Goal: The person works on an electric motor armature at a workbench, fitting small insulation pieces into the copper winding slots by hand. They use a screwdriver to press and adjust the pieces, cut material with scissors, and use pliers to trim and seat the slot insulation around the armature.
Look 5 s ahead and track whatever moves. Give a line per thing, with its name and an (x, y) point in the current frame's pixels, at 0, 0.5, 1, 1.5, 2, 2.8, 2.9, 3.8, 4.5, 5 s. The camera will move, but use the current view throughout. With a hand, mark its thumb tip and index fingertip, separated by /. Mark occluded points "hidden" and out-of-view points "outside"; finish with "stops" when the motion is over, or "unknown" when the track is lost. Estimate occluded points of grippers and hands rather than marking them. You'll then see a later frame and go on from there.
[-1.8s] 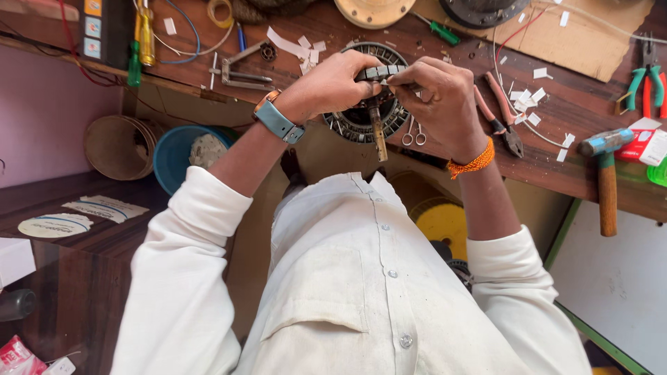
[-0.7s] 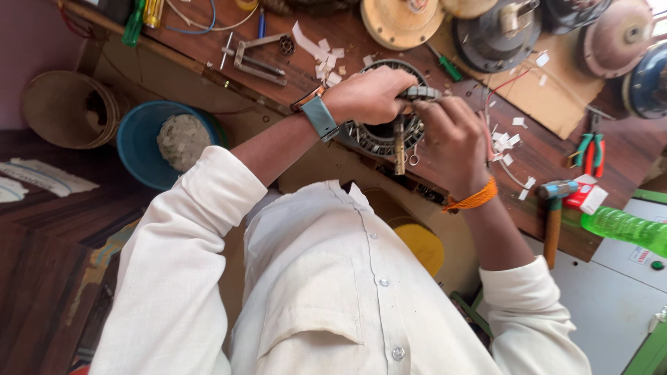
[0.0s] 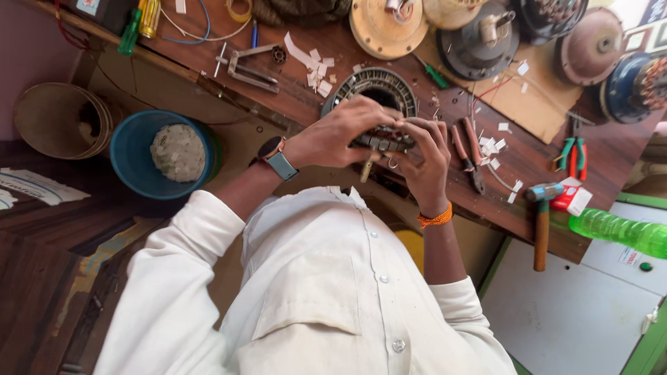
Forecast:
copper-wound motor armature with shaft: (381, 138) (381, 133) (382, 140) (382, 144) (381, 137) (382, 120) (384, 119) (381, 127) (375, 131) (381, 131)
green-handled screwdriver: (434, 74) (434, 74) (434, 74) (434, 74) (434, 74) (434, 74) (434, 74) (429, 72) (457, 154) (429, 167)
left hand: (374, 158)/(395, 125) (385, 141)/(379, 118) (383, 150)/(378, 131) (382, 154)/(376, 136) (379, 147)/(377, 128) (372, 124)/(385, 98) (370, 124)/(387, 97) (365, 129)/(385, 117) (355, 142)/(376, 122) (371, 150)/(386, 122)
right hand: (383, 150)/(400, 124) (387, 141)/(393, 117) (395, 155)/(392, 128) (387, 157)/(395, 134) (392, 154)/(397, 128) (371, 133)/(388, 120) (374, 127)/(389, 115) (431, 81)/(444, 56) (462, 158)/(476, 145) (412, 162)/(450, 149)

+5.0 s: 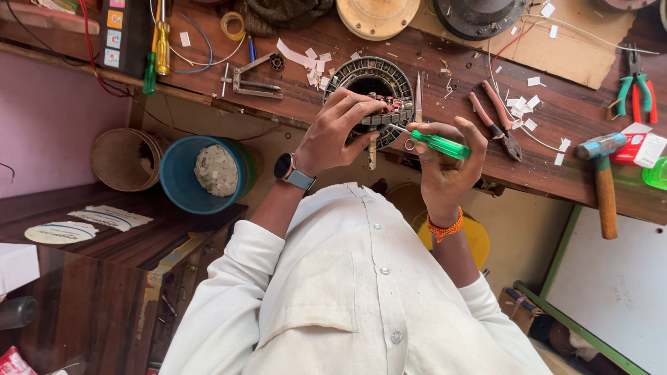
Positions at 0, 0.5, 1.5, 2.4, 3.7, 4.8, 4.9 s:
green-handled screwdriver: (435, 143) (417, 153) (407, 160) hidden (397, 55) stops
steel scissors: (418, 106) (418, 106) (418, 106) (418, 106) (422, 112) (433, 137) (451, 149)
small white insulation paper piece: hidden hidden hidden hidden (290, 98) (297, 101) (300, 110)
left hand: (376, 136)/(384, 104) (381, 126)/(387, 103) (369, 125)/(379, 106) (311, 69)/(302, 66) (290, 99)/(292, 93) (295, 99)/(299, 95) (294, 109)/(295, 106)
right hand: (417, 140)/(455, 118) (399, 143)/(419, 127) (389, 147)/(406, 147) (420, 109)/(416, 101) (424, 129)/(420, 128) (421, 158)/(435, 140) (425, 161)/(431, 147)

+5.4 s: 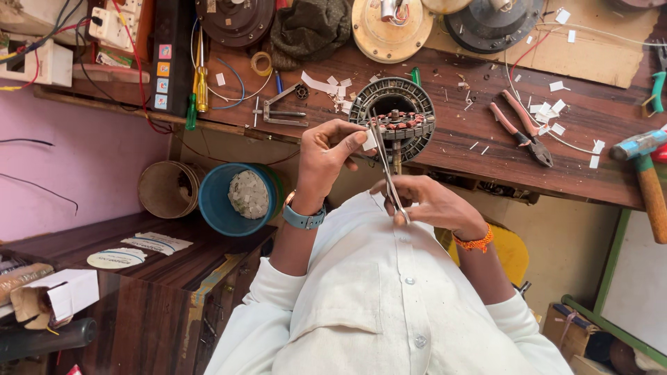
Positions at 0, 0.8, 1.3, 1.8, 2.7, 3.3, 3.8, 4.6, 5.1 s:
steel scissors: (388, 172) (392, 176) (445, 126) (438, 124) (451, 125) (386, 166) (387, 157) (392, 154) (375, 165)
small white insulation paper piece: (369, 140) (362, 133) (376, 156) (375, 156) (377, 136) (369, 124) (370, 121) (362, 109) (365, 121)
left hand: (361, 134)/(365, 132) (356, 125)/(360, 125) (377, 162)/(375, 156) (376, 161)/(373, 154) (367, 140)/(368, 118) (362, 116)/(367, 113) (363, 113)/(366, 111) (358, 114)/(355, 92) (356, 120)/(359, 118)
right hand: (389, 225)/(372, 196) (400, 218)/(395, 210) (393, 163)/(394, 145) (384, 162)/(386, 149) (393, 165)/(392, 143) (391, 216)/(375, 196) (401, 207)/(384, 193) (391, 206)/(380, 172) (391, 216)/(382, 189)

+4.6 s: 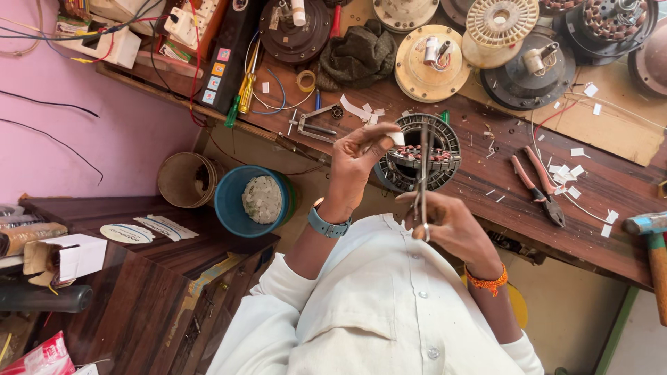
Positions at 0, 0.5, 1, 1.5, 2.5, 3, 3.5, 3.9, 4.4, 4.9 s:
steel scissors: (423, 182) (399, 193) (394, 197) (396, 194) (401, 194) (461, 188) (596, 207) stops
small white insulation paper piece: (395, 139) (396, 150) (397, 151) (400, 154) (400, 151) (388, 157) (399, 164) (397, 169) hidden hidden
left hand: (391, 142)/(392, 123) (388, 148)/(391, 147) (390, 148)/(394, 147) (395, 151)/(399, 150) (397, 143)/(400, 146) (381, 157)/(380, 157) (395, 162)/(393, 160) (394, 165)/(395, 162) (402, 166)/(402, 166) (395, 154)/(394, 146)
right hand: (405, 235)/(399, 201) (403, 244)/(398, 217) (403, 247)/(399, 223) (407, 252)/(400, 231) (412, 245)/(412, 238) (448, 203)/(465, 199) (417, 172)/(415, 151) (403, 172)/(404, 165) (413, 177)/(416, 168) (406, 156)/(407, 145)

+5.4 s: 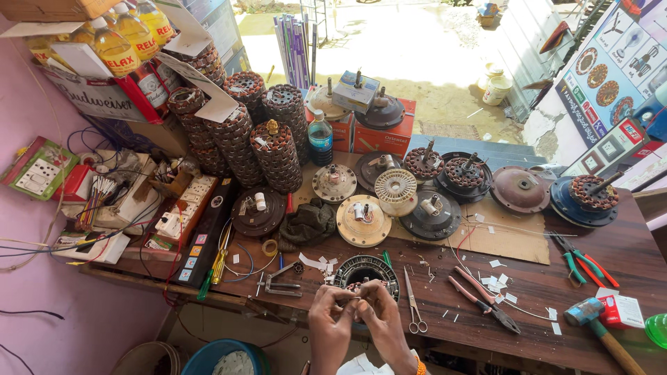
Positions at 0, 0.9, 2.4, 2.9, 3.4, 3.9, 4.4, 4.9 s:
small white insulation paper piece: hidden (354, 306) hidden (360, 319) (385, 315) (407, 311) (414, 310) (423, 311)
left hand: (355, 302)/(354, 295) (352, 306)/(351, 304) (345, 301)/(346, 299) (361, 327)/(360, 312) (356, 321)/(351, 324) (372, 323)/(365, 278) (364, 306)/(371, 273) (361, 283)/(353, 265)
right hand: (359, 300)/(358, 294) (356, 314)/(360, 306) (351, 310)/(351, 298) (365, 313)/(365, 314) (362, 314)/(360, 318) (412, 315)/(406, 311) (421, 313)/(417, 308) (427, 317)/(425, 305)

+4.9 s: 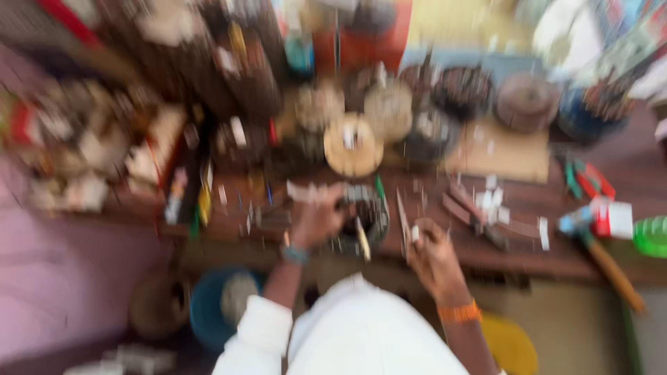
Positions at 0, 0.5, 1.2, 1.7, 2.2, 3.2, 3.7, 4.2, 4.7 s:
copper-wound motor armature with shaft: (354, 211) (356, 209) (359, 213) (365, 213) (366, 211) (364, 237) (366, 238) (364, 235) (359, 225)
small white insulation paper piece: (415, 233) (376, 202) (372, 207) (371, 210) hidden hidden hidden hidden hidden
left hand: (352, 210)/(343, 193) (357, 216)/(356, 193) (364, 216)/(366, 196) (368, 216)/(369, 198) (369, 214)/(371, 194) (372, 243)/(360, 228) (369, 244)/(360, 233) (371, 241)/(361, 230) (359, 233)/(362, 215)
right hand: (418, 239)/(417, 228) (381, 204)/(382, 200) (378, 207)/(377, 201) (381, 213)/(377, 209) (382, 214)/(375, 210) (371, 244)/(370, 222) (374, 241)/(375, 227) (372, 243)/(376, 221) (398, 202)/(398, 199)

